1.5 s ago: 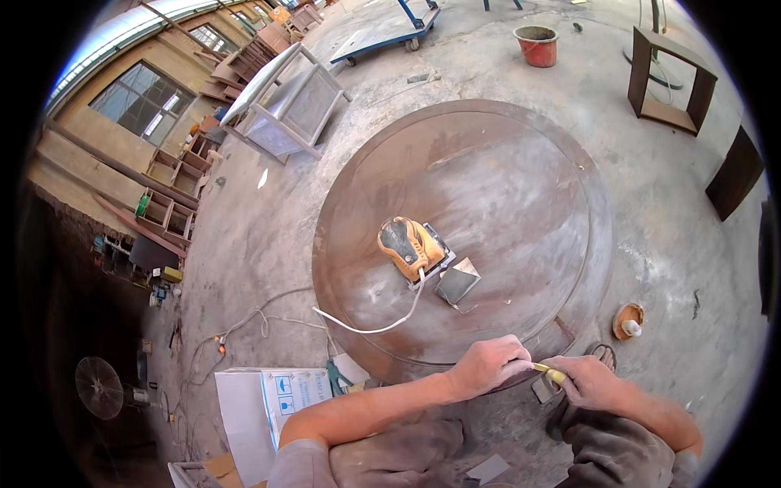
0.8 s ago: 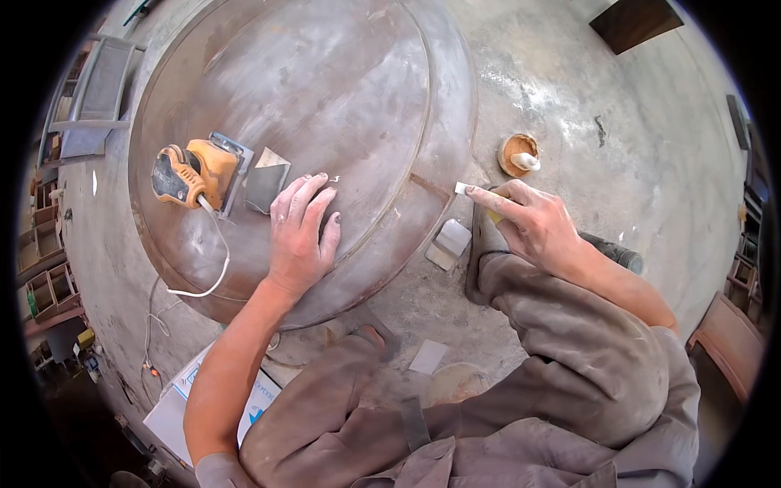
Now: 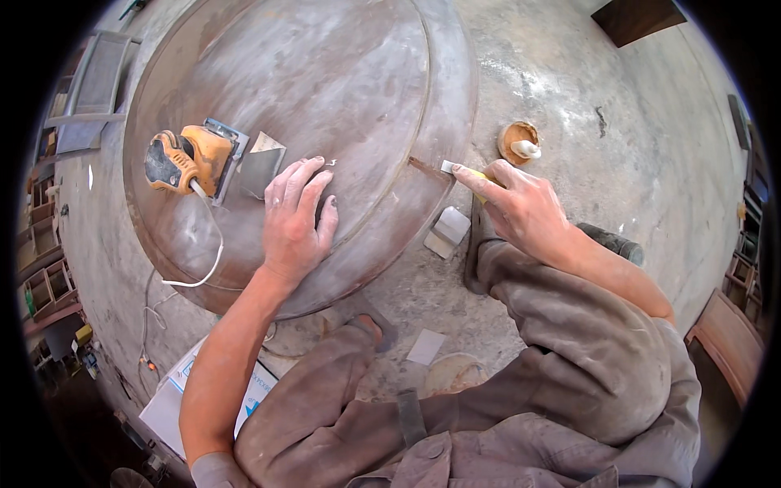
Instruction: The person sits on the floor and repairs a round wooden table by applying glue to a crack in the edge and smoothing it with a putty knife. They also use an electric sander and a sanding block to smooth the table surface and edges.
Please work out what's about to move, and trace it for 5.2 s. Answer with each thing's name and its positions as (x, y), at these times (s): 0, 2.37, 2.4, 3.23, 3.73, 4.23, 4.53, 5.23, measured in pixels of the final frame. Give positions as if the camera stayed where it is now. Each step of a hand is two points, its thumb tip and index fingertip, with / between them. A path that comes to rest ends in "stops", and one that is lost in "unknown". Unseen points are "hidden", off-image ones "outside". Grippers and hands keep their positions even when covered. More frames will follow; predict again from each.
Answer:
yellow-handled putty knife: (471, 176) (465, 158) (467, 158) (455, 142) (461, 142) (460, 155) (479, 178) (479, 174)
right hand: (489, 201)/(456, 169) (484, 180)/(450, 149) (485, 182)/(451, 151) (474, 166)/(444, 136) (479, 163)/(449, 132) (486, 176)/(449, 147) (500, 191)/(464, 177) (503, 185)/(460, 177)

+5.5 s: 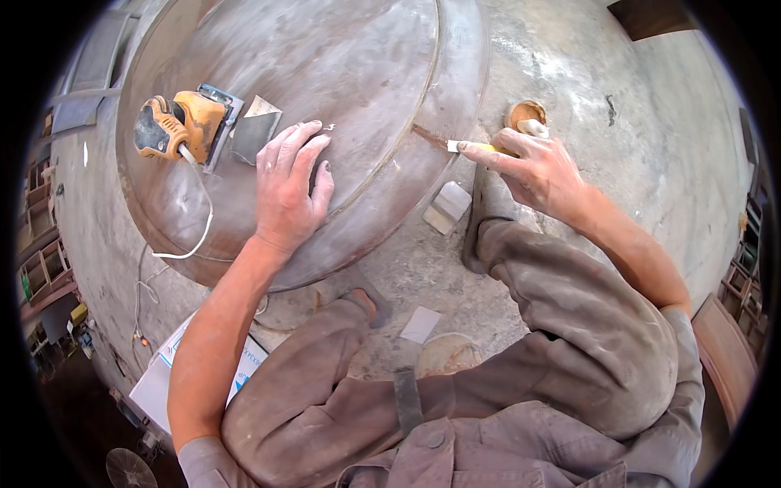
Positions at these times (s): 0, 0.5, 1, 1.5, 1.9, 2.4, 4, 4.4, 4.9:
yellow-handled putty knife: (480, 148) (479, 148) (479, 152) (479, 154) (466, 146) (470, 149) (456, 138) (460, 144) (456, 145)
right hand: (506, 163)/(462, 148) (509, 164)/(464, 146) (506, 171)/(462, 150) (500, 174)/(460, 151) (492, 170)/(450, 144) (493, 171)/(451, 144) (482, 161)/(439, 137) stops

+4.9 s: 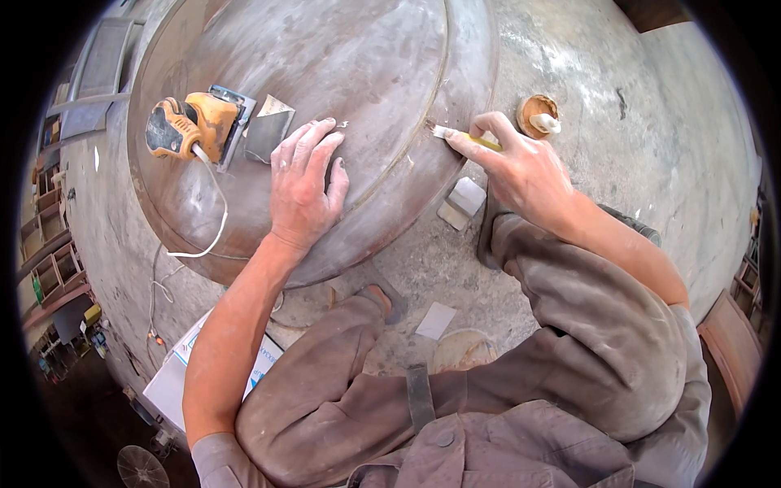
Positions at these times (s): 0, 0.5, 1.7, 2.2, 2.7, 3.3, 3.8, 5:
yellow-handled putty knife: (470, 139) (463, 132) (489, 147) (499, 143) (500, 140) (474, 172) (474, 169) hidden
right hand: (495, 160)/(455, 136) (495, 160)/(449, 133) (519, 151)/(471, 150) (526, 148)/(479, 146) (524, 154)/(481, 144) (498, 171)/(456, 158) (481, 168)/(460, 133) (460, 211)/(447, 216)

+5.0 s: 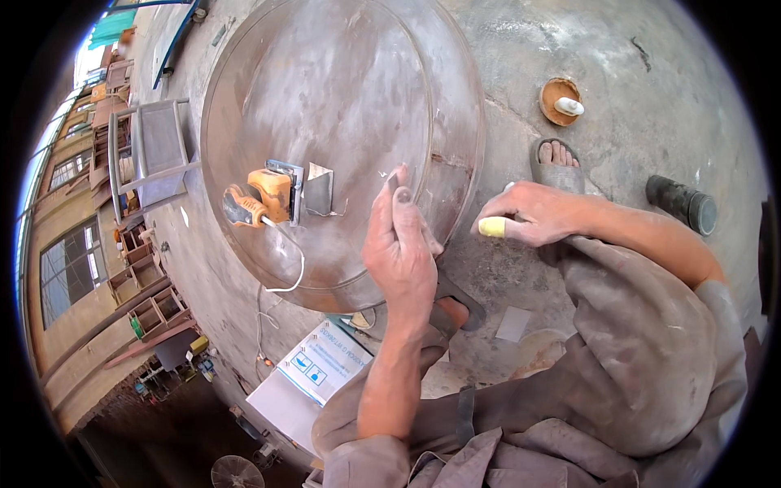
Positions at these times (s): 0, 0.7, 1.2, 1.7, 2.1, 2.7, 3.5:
yellow-handled putty knife: hidden (440, 196) (445, 198) (449, 193) (446, 177) (532, 228) (507, 265)
left hand: (419, 200)/(408, 175) (449, 203)/(450, 177) (452, 203)/(454, 176) (454, 197)/(458, 170) (453, 189)/(458, 163) (523, 233)/(521, 219) (287, 360)/(294, 348)
right hand: (492, 223)/(489, 228) (525, 184)/(524, 177) (525, 183)/(524, 178) (524, 183)/(524, 177) (523, 181)/(526, 176) (523, 178)/(520, 170) (552, 176)/(549, 172)

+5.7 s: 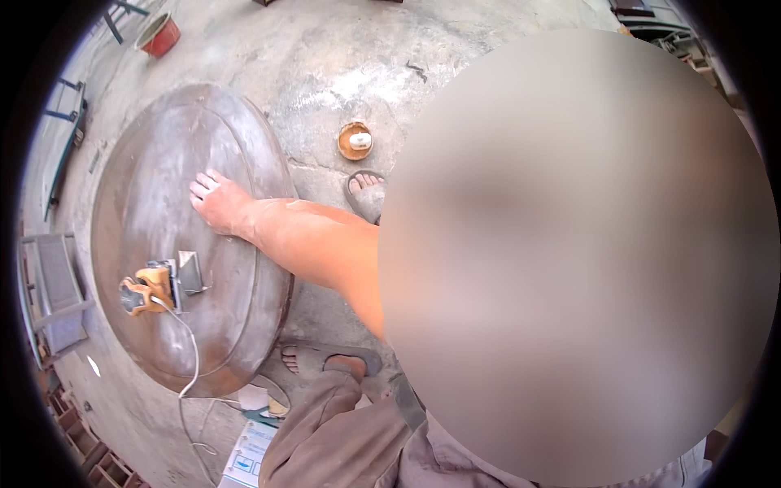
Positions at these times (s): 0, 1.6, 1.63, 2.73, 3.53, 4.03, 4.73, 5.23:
small dark gray sandpaper piece: hidden hidden hidden hidden outside (190, 424) (203, 420) (260, 394)
left hand: (377, 357)/(374, 347) outside outside (286, 462)/(287, 459) outside (205, 447)/(186, 433) (206, 423)/(195, 422) (248, 400)/(247, 389)
right hand: (211, 205)/(200, 192) (321, 120)/(296, 126) (312, 147)/(292, 152) (350, 147)/(355, 150) (295, 220)/(285, 221) (201, 439)/(184, 408) (204, 412)/(181, 407) (217, 346)/(213, 342)

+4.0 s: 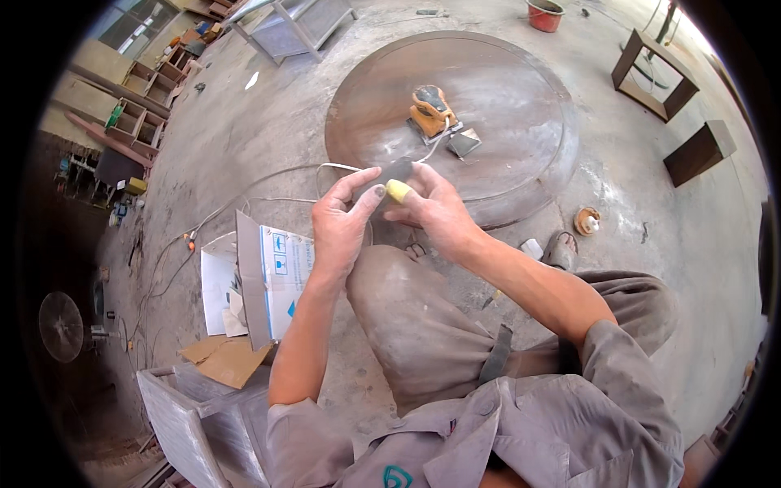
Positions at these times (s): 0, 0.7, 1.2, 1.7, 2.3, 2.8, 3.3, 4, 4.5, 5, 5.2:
small dark gray sandpaper piece: (395, 172) (400, 184) (389, 236) (350, 215) (342, 195) (342, 194) (347, 202) (376, 219) (377, 222) (390, 226) (390, 225)
left hand: (378, 190)/(375, 169) (390, 188)/(385, 177) (380, 227)/(385, 223) (351, 208)/(351, 208) (340, 186)/(340, 187) (338, 179)/(337, 180) (352, 196)/(350, 197) (372, 212)/(373, 218) (379, 216)/(381, 222) stops
right hand: (395, 184)/(396, 164) (418, 184)/(411, 161) (437, 184)/(432, 180) (493, 138)/(496, 121) stops

